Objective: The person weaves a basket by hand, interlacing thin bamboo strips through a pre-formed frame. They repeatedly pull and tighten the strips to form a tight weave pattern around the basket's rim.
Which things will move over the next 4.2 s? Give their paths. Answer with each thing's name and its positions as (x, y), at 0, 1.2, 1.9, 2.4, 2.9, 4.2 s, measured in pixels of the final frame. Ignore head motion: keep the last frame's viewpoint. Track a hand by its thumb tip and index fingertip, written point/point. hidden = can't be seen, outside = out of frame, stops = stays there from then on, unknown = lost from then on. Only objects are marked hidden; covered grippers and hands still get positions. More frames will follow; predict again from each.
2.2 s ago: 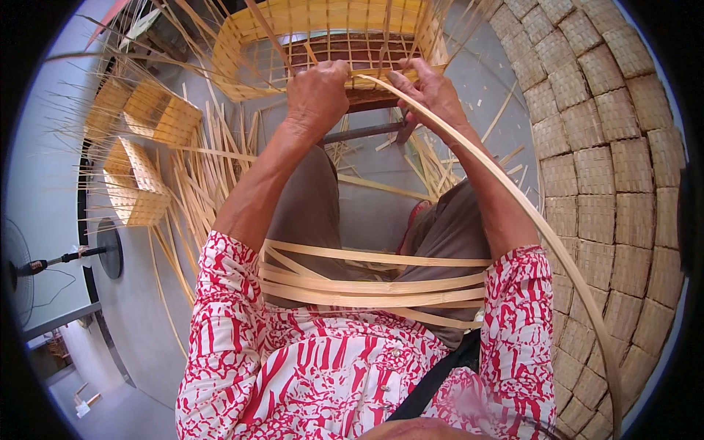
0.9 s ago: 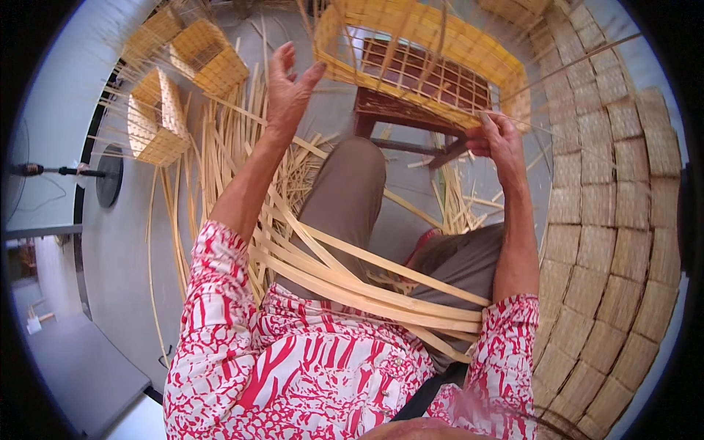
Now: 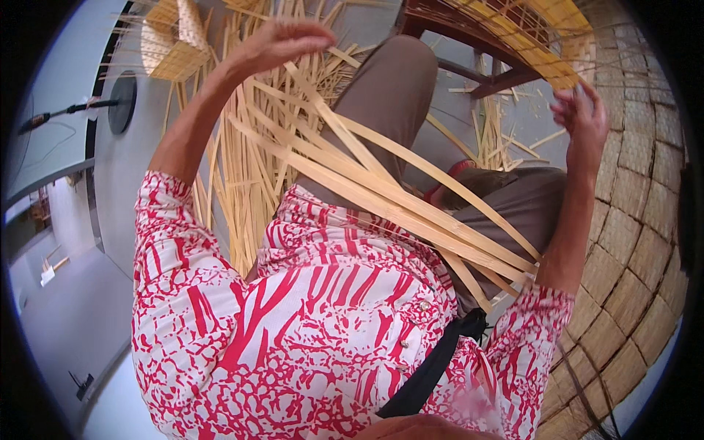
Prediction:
partly woven yellow bamboo basket: (517, 31) outside outside outside outside outside
long thin bamboo strip: hidden (389, 156) (473, 73) (492, 56) outside (539, 73)
left hand: (323, 43)/(331, 37) (315, 138)/(312, 121) (448, 59)/(430, 41) (478, 35)/(469, 24) unknown
right hand: (576, 87)/(572, 80) (469, 195)/(466, 192) (591, 208)/(583, 213) (554, 121)/(544, 116) (526, 43)/(524, 36) (490, 8)/(488, 7)

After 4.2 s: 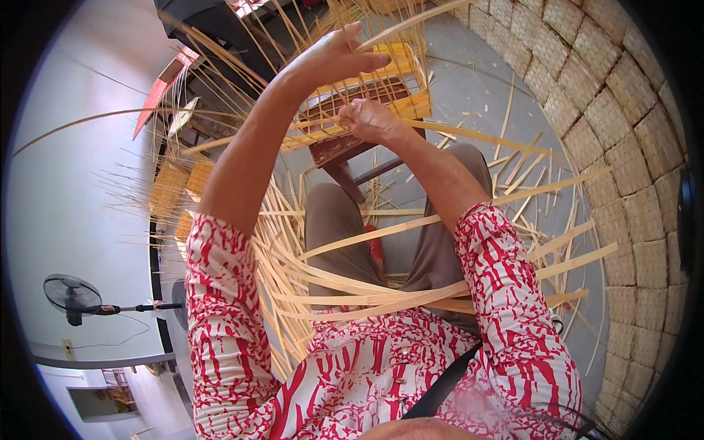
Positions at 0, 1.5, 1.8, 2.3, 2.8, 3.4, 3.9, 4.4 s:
partly woven yellow bamboo basket: (347, 97) (271, 116) (295, 126) (295, 126) (296, 125) (325, 101) (336, 100) (329, 108)
long thin bamboo strip: (412, 123) (266, 53) (375, 76) (321, 99) (324, 101) (348, 106) (360, 101) (355, 117)
left hand: (389, 63)/(368, 33) (368, 104)/(376, 96) (347, 64)/(344, 53) (229, 158)/(192, 156) (286, 125)/(281, 110) (306, 117)/(311, 110) (315, 113)/(319, 108) (316, 124)/(319, 117)
right hand: (345, 123)/(346, 123) (424, 44)/(402, 43) (428, 74)/(426, 75) (445, 86)/(433, 87) (444, 83)/(438, 86) (448, 91)/(441, 93) (441, 87)/(442, 80) (380, 111)/(387, 89)

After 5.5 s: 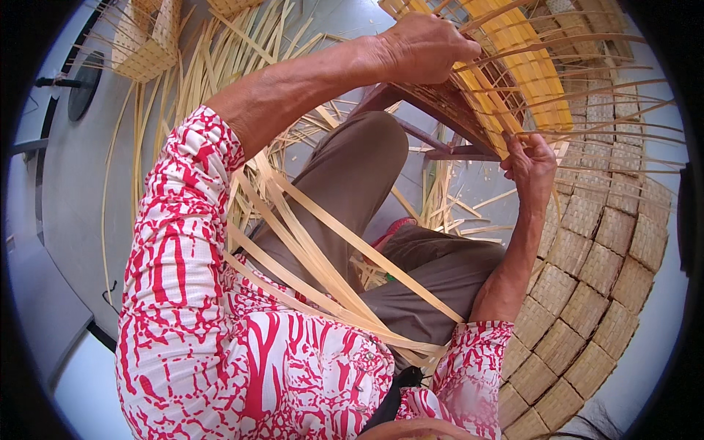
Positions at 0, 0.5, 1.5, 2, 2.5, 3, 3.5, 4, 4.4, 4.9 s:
partly woven yellow bamboo basket: (500, 71) (495, 71) (473, 68) (479, 59) (483, 64) (486, 69) (503, 96) (492, 88) (493, 80) (499, 89)
long thin bamboo strip: (492, 101) (490, 99) (493, 116) (496, 116) (498, 119) (501, 122) (514, 141) (524, 160) (522, 158) (527, 170)
left hand: (456, 54)/(465, 54) (439, 50)/(460, 50) (424, 40)/(443, 39) (443, 41)/(451, 49) (446, 45)/(454, 53) (445, 47)/(458, 55) (436, 37)/(449, 38) (500, 137)/(519, 130) (498, 123)/(500, 115) (489, 117)/(488, 111)
right hand: (510, 134)/(508, 140) (511, 139)/(510, 138) (539, 175)/(539, 167) (547, 179)/(542, 170) (548, 185)/(545, 175) (549, 187)/(545, 178) (540, 181)/(539, 175) (511, 152)/(511, 139) (507, 141)/(504, 126) (489, 145)/(483, 146)

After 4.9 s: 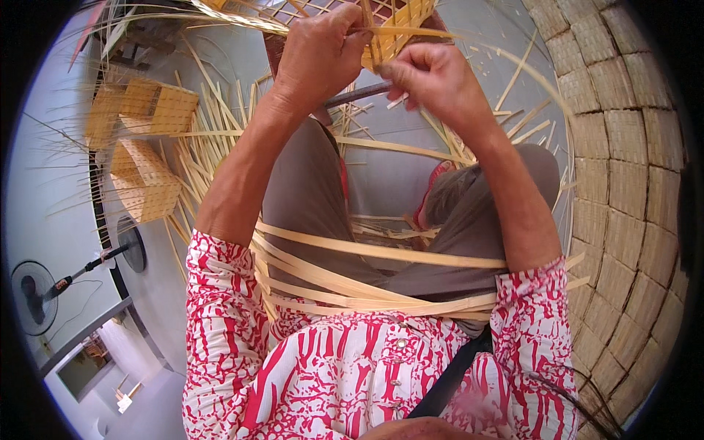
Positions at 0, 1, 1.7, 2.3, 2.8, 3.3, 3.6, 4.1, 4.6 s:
partly woven yellow bamboo basket: (324, 11) (385, 73) outside outside outside outside outside outside (319, 0)
long thin bamboo strip: (462, 38) hidden outside (470, 59) (484, 106) (492, 88) (487, 55) (481, 12) (508, 0)
left hand: (368, 32)/(365, 28) (366, 76)/(368, 69) (337, 49)/(329, 50) (341, 52)/(332, 46) (343, 53)/(333, 47) (344, 52)/(334, 48) (337, 39)/(328, 40) (334, 44)/(327, 42) (286, 61)/(283, 54)
right hand: (388, 56)/(390, 61) (397, 54)/(416, 52) (387, 39)/(386, 36) outside outside outside outside (527, 46)/(505, 34) (431, 3)/outside

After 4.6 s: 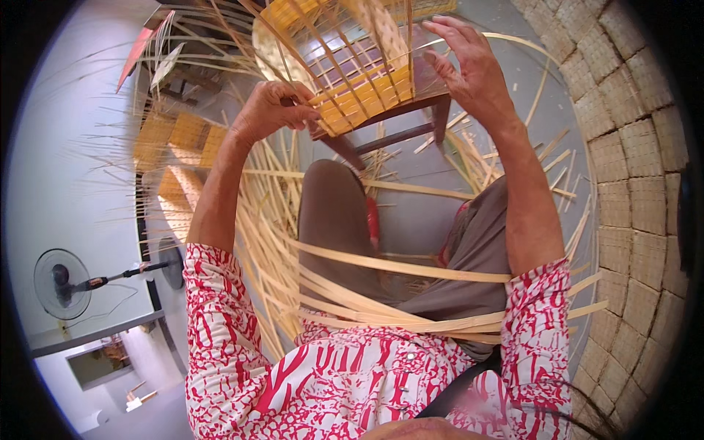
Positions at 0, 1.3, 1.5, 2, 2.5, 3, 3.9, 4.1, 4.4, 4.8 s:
partly woven yellow bamboo basket: (339, 60) (356, 71) (351, 64) (349, 72) (346, 86) (363, 108) (354, 43) (356, 37) (348, 32) (348, 40)
long thin bamboo strip: (495, 35) (457, 65) (468, 63) (381, 82) (473, 72) (358, 123) (436, 50) (464, 97) (506, 239) (490, 191)
left hand: (317, 114)/(315, 109) (288, 88)/(266, 76) (369, 92)/(364, 72) (373, 85)/(367, 83) (368, 106)/(367, 105) (355, 123)/(352, 105) (344, 105)/(339, 99) (349, 103)/(343, 96) stops
right hand: (424, 56)/(429, 27) (405, 86)/(406, 86) (404, 88)/(405, 87) (390, 81)/(400, 80) (379, 98)/(411, 91) (369, 114)/(398, 97) (419, 66)/(408, 58) (394, 54)/(373, 57) (354, 90)/(344, 79) (381, 63)/(377, 57)

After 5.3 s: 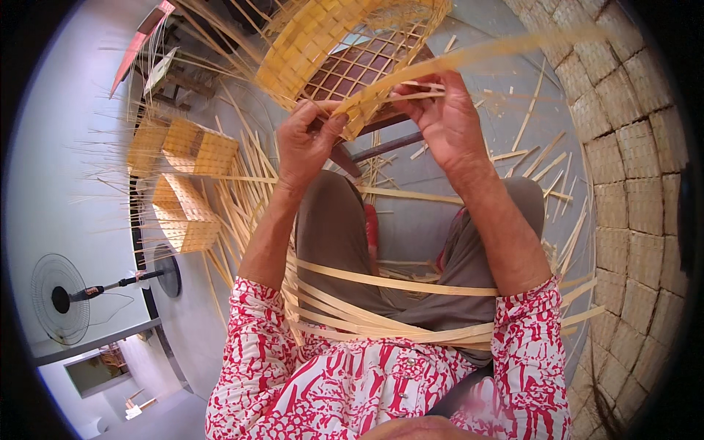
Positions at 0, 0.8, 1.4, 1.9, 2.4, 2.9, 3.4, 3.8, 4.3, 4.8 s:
partly woven yellow bamboo basket: (352, 53) (355, 74) (353, 76) (355, 54) (348, 51) (351, 53) (357, 50) (347, 68) (332, 61) (332, 61)
long thin bamboo strip: (468, 55) (408, 71) (400, 77) (461, 74) (496, 126) (429, 79) (470, 65) (454, 79) (528, 110) (457, 73)
left hand: (344, 115)/(341, 107) (297, 122)/(296, 120) (304, 130)/(298, 121) (365, 106)/(365, 95) (359, 97)/(361, 89) (360, 83)/(359, 79) (338, 87)/(337, 84) (371, 108)/(371, 98) (371, 96)/(366, 88) (374, 80)/(369, 75)
right hand: (443, 65)/(423, 75) (424, 67)/(420, 76) (439, 53)/(431, 57) (427, 66)/(424, 67) (400, 70)/(381, 61) (414, 72)/(410, 71) (433, 68)/(424, 69) (435, 79)/(434, 75) (427, 74)/(410, 56) (414, 66)/(409, 65)

